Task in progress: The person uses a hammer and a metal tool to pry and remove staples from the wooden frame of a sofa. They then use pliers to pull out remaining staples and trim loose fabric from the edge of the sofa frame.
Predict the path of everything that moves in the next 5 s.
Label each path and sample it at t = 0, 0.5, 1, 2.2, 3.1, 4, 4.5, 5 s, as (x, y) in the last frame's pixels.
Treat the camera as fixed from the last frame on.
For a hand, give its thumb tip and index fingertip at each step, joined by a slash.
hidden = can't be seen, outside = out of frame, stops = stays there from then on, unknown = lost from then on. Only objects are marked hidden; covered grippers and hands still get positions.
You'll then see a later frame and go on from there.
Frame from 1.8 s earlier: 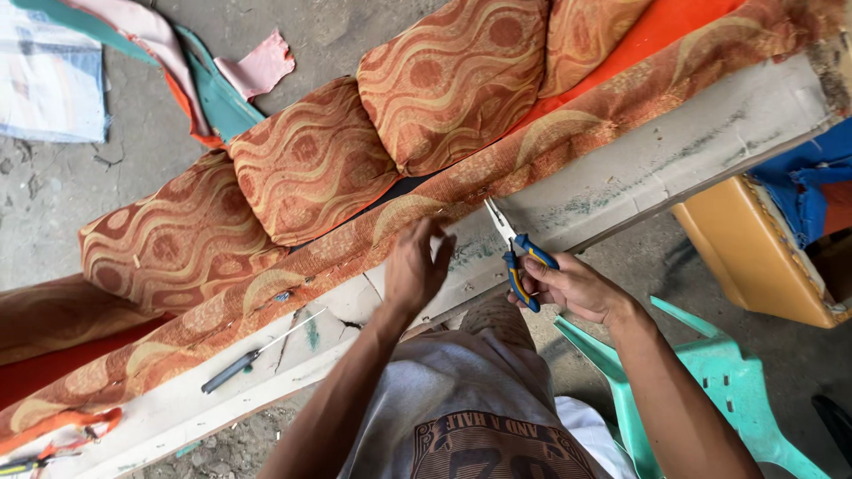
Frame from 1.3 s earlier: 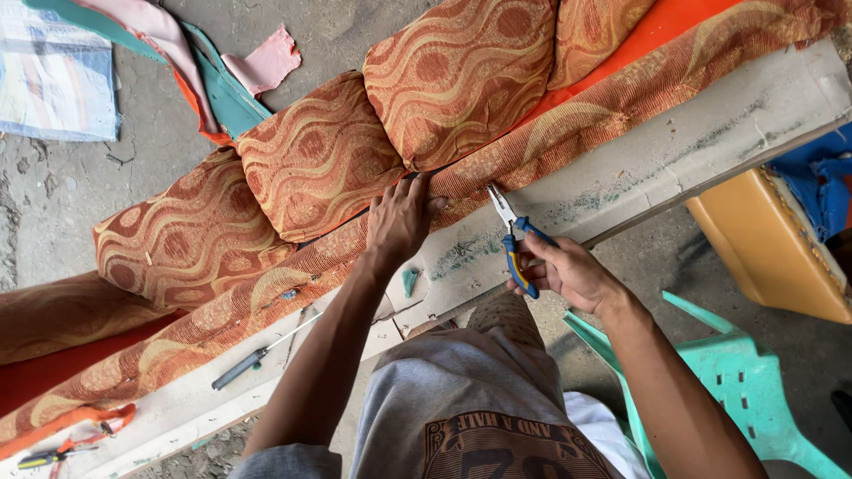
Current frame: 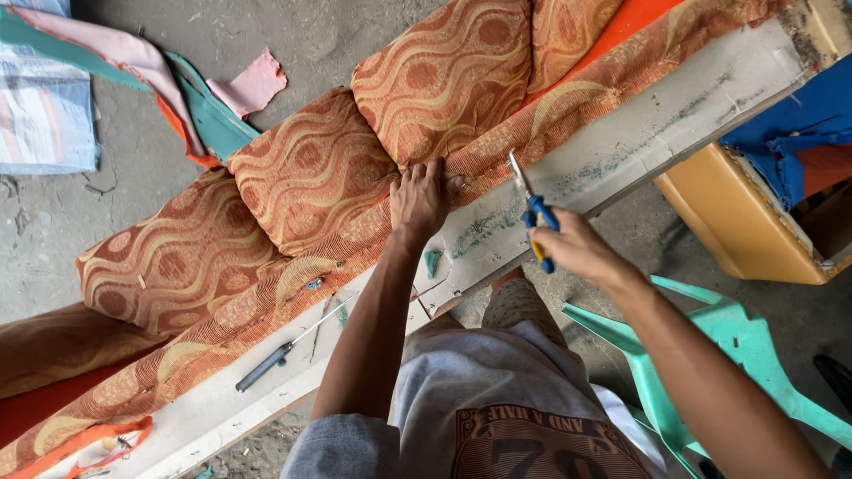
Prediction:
needle-nose pliers with blue and yellow handles: (534, 208) (531, 210) (525, 210) (524, 216) (511, 226) (521, 217) (531, 202) (536, 195)
left hand: (463, 177)/(442, 167) (485, 163)/(466, 154) (479, 163)/(463, 158) (472, 163)/(459, 154) (446, 160)/(439, 150) (453, 194)/(430, 174) stops
right hand: (532, 232)/(530, 235) (546, 239)/(555, 201) (534, 234)/(543, 203) (533, 232)/(544, 217) (524, 215)/(494, 223) (540, 232)/(536, 199) (559, 209)/(544, 178) (568, 206)/(542, 173)

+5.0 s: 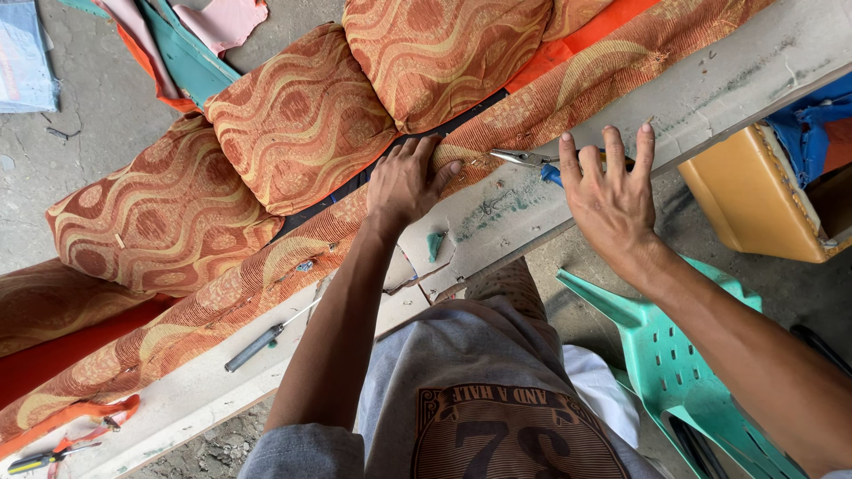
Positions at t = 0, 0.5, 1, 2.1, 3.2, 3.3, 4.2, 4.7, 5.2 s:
needle-nose pliers with blue and yellow handles: (552, 168) (539, 180) (523, 214) (510, 199) (493, 194) (496, 190) (475, 219) (490, 213) (497, 219)
left hand: (461, 164)/(435, 137) (460, 163)/(435, 137) (458, 163)/(435, 135) (453, 155)/(432, 136) (453, 146)/(436, 131) (453, 143)/(436, 126) (465, 182)/(478, 190) (497, 183)/(489, 191) (497, 205)/(504, 207)
right hand: (588, 182)/(563, 143) (554, 191)/(550, 157) (527, 235)/(508, 223) (519, 210)/(518, 184) (499, 183)/(477, 186) (487, 167)/(461, 173) (491, 210)/(463, 225) (513, 214)/(487, 232) (510, 242)/(496, 253)

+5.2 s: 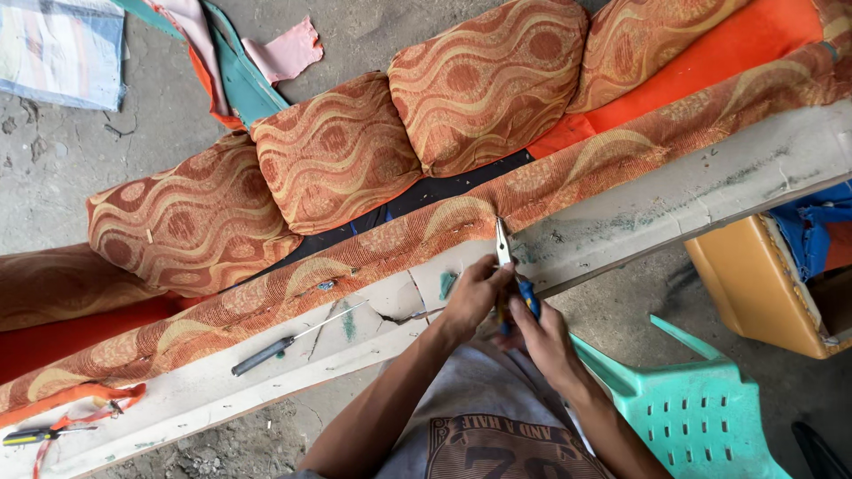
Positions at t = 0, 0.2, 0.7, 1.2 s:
needle-nose pliers with blue and yellow handles: (510, 275) (531, 296) (556, 261) (602, 318)
left hand: (512, 263)/(518, 266) (527, 275)/(540, 281) (537, 301)/(535, 306) (554, 344)/(557, 374)
right hand: (520, 299)/(505, 308) (528, 328)/(533, 301) (550, 282)/(551, 278) (604, 301)/(581, 298)

